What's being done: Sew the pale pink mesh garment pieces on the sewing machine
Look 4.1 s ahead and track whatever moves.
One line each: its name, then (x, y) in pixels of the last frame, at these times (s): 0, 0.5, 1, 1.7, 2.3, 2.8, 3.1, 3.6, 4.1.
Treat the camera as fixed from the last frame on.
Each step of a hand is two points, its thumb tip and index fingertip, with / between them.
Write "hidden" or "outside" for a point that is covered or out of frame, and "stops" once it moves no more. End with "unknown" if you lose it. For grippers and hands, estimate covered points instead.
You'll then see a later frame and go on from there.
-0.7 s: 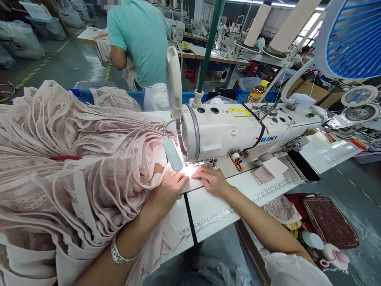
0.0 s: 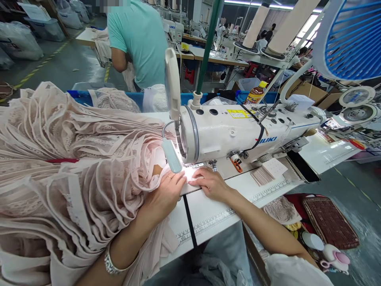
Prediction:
pale pink mesh garment piece: (158, 156) (157, 157) (156, 156) (161, 165) (157, 165) stops
left hand: (175, 185)/(185, 181) (173, 185)/(185, 178) (175, 181)/(186, 171) (182, 176)/(183, 168) (179, 170)/(185, 170) (181, 170)/(186, 168) (181, 170)/(185, 161) (180, 170)/(183, 159) (180, 171)/(182, 163)
right hand: (198, 180)/(190, 185) (200, 178)/(189, 181) (200, 177)/(187, 176) (201, 175)/(189, 170) (201, 173)/(194, 171) (203, 174)/(190, 169) stops

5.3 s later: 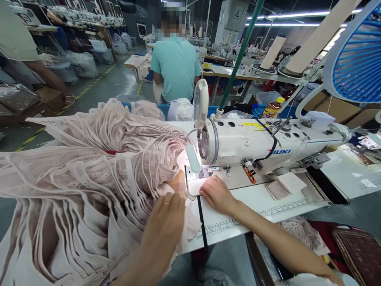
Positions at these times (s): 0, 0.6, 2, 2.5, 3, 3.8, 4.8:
pale pink mesh garment piece: (167, 191) (167, 221) (182, 183) (184, 178) (197, 186) (187, 183) (189, 181)
left hand: (178, 207)/(182, 204) outside (186, 196)/(198, 188) (199, 189)/(197, 186) (210, 200)/(211, 190) (195, 191)/(202, 181) (197, 194)/(206, 184)
right hand: (200, 188)/(198, 191) (194, 247)/(197, 247) (248, 169)/(246, 170) unknown

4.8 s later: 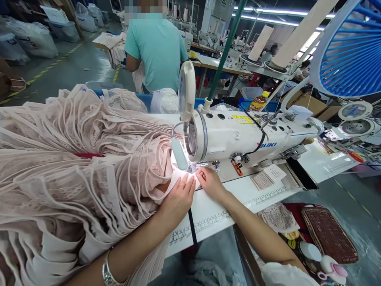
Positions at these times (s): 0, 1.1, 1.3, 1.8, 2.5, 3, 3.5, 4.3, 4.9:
pale pink mesh garment piece: (176, 178) (173, 181) (172, 180) (170, 181) (170, 180) (165, 167) stops
left hand: (186, 191)/(194, 180) (188, 188)/(196, 177) (187, 187)/(195, 176) (187, 185)/(194, 174) (187, 184)/(193, 172) (178, 180)/(185, 177) (179, 178)/(190, 173) (187, 180)/(188, 182) (176, 184)/(188, 178)
right hand: (197, 173)/(198, 178) (203, 176)/(190, 171) (203, 175)/(190, 170) (204, 175)/(190, 171) (203, 174)/(191, 171) (203, 177)/(190, 175) (205, 176)/(192, 173) (204, 176)/(195, 179) (202, 180)/(192, 182)

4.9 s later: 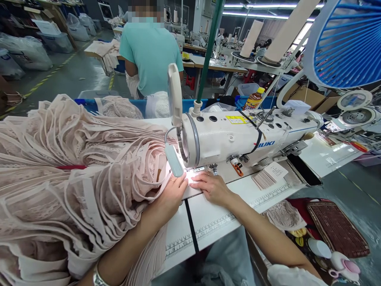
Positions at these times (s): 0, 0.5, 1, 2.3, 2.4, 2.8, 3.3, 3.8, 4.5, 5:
pale pink mesh garment piece: (163, 175) (163, 173) (164, 170) (158, 167) (158, 166) (157, 167) (156, 167) (156, 167) (154, 161) (155, 162)
left hand: (175, 190)/(187, 183) (177, 186)/(188, 178) (183, 178)/(190, 174) (181, 175)/(185, 173) (181, 176)/(185, 173) (180, 177)/(186, 173) (182, 175)/(185, 169) (181, 175)/(185, 170) (172, 168)/(175, 168) (163, 211)/(165, 206)
right hand: (201, 183)/(191, 187) (201, 183)/(189, 183) (203, 181)/(188, 176) (204, 179)/(191, 173) (204, 180)/(191, 173) (204, 180)/(190, 172) (202, 178)/(190, 172) (203, 179)/(191, 172) (204, 178)/(194, 175) (183, 191)/(182, 191)

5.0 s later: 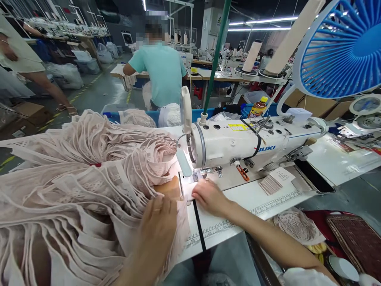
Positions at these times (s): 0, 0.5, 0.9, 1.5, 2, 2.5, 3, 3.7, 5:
pale pink mesh garment piece: (156, 193) (178, 196) (174, 188) (179, 182) (196, 187) (194, 186) (179, 182) (180, 187) (176, 183)
left hand: (173, 208)/(175, 204) (174, 253)/(178, 258) (179, 202)/(187, 190) (191, 192)/(192, 187) (199, 195)/(201, 187) (193, 196)/(196, 185) (186, 189)/(195, 182) (192, 197)/(200, 188) (196, 190)/(201, 182)
right hand: (191, 192)/(190, 193) (199, 207)/(202, 203) (222, 169)/(223, 171) unknown

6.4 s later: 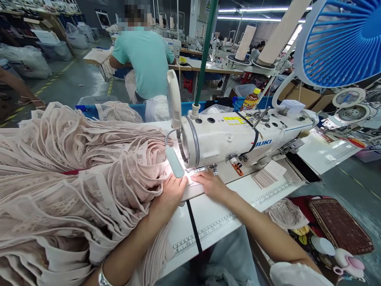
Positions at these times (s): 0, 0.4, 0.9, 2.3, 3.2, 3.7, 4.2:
pale pink mesh garment piece: (167, 172) (167, 173) (167, 174) (165, 173) (164, 166) (169, 164) (162, 163)
left hand: (179, 184)/(184, 182) (179, 185)/(187, 177) (186, 186)/(188, 188) (181, 187)/(188, 181) (184, 180)/(186, 174) (182, 179)/(183, 184) (184, 175)/(186, 175)
right hand: (202, 181)/(189, 180) (204, 180)/(191, 178) (203, 180)/(193, 184) (201, 183)/(190, 184) (202, 181)/(189, 176) (203, 178)/(194, 170) (204, 179)/(194, 176)

